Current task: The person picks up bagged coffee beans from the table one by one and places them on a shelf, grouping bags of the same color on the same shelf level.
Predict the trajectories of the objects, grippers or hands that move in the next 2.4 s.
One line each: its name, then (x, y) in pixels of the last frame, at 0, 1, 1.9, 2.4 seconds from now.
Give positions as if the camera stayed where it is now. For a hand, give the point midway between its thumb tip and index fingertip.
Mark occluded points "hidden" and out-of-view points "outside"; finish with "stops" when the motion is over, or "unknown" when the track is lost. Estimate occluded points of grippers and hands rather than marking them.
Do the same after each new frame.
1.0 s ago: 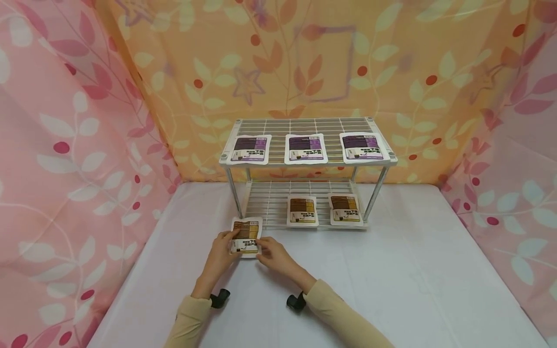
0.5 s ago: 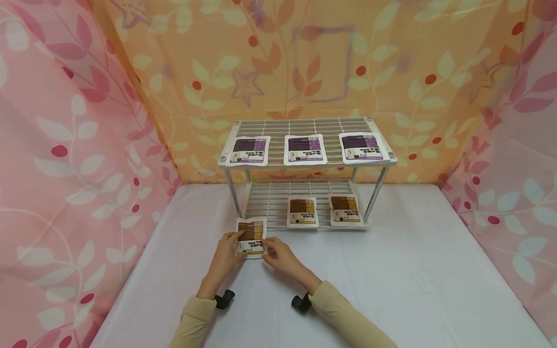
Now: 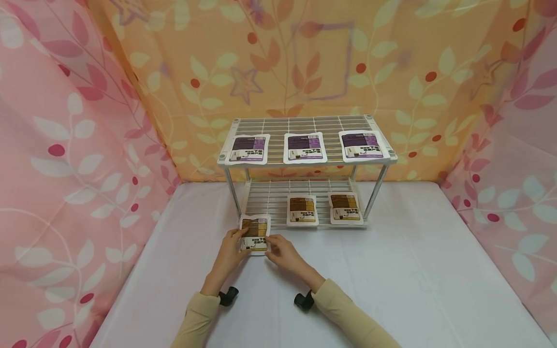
brown and yellow coffee bean bag: (255, 234) (259, 221) (262, 210) (262, 210)
left hand: (247, 240) (252, 231) (261, 219) (262, 217)
right hand: (264, 246) (268, 233) (267, 225) (267, 223)

